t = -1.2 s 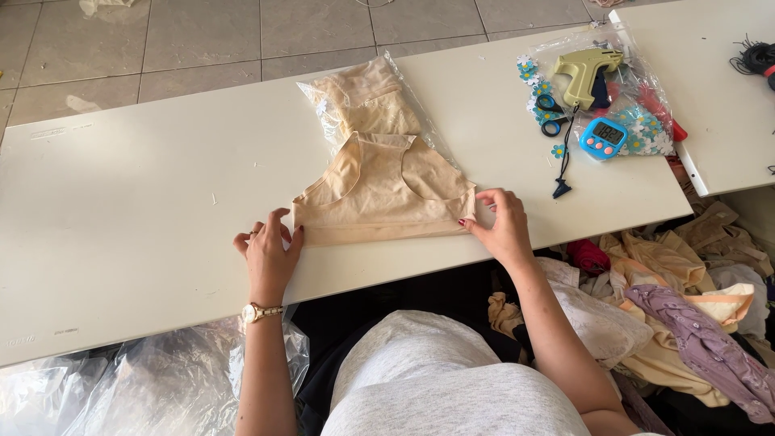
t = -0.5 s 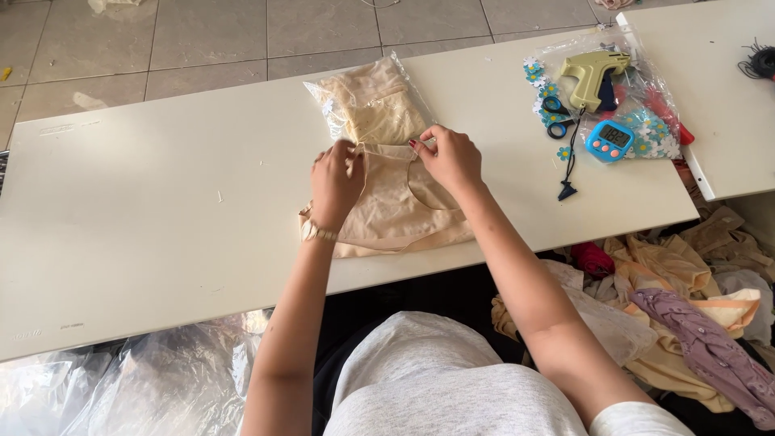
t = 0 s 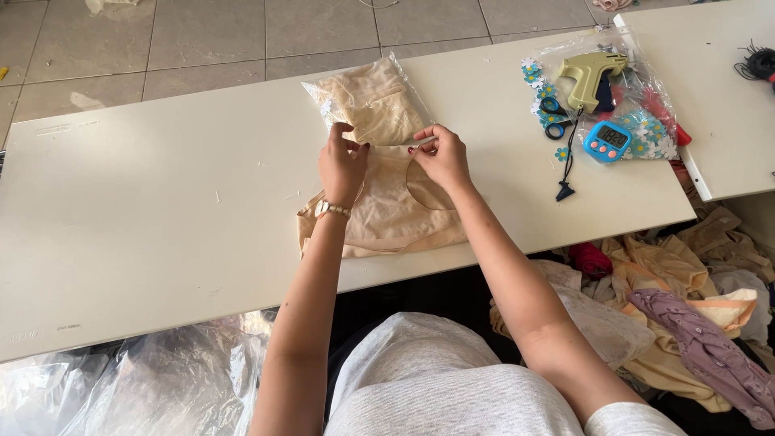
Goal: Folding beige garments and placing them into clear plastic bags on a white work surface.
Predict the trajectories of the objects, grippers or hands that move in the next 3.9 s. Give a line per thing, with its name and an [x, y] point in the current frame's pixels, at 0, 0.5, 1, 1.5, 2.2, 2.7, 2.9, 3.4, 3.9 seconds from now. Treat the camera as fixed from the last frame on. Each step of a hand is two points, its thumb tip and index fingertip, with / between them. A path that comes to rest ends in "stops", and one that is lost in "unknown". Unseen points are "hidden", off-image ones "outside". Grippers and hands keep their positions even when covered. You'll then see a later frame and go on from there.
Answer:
beige underwear: [389, 210] [390, 217] [392, 218] [394, 216] [390, 217] [390, 214] [390, 211] [388, 214] [358, 214]
left hand: [365, 148]/[350, 131] [366, 213]/[352, 189] [364, 224]/[356, 206] [370, 214]/[371, 199] [337, 260]/[328, 245] [331, 244]/[327, 233] [326, 234]/[320, 220] [324, 235]/[305, 214] [295, 178]/[264, 160]
right hand: [415, 153]/[416, 139] [420, 206]/[420, 190] [422, 215]/[423, 198] [456, 181]/[451, 174] [444, 243]/[453, 232] [457, 236]/[460, 220] [459, 222]/[463, 215] [459, 227]/[471, 207] [413, 273]/[423, 261]

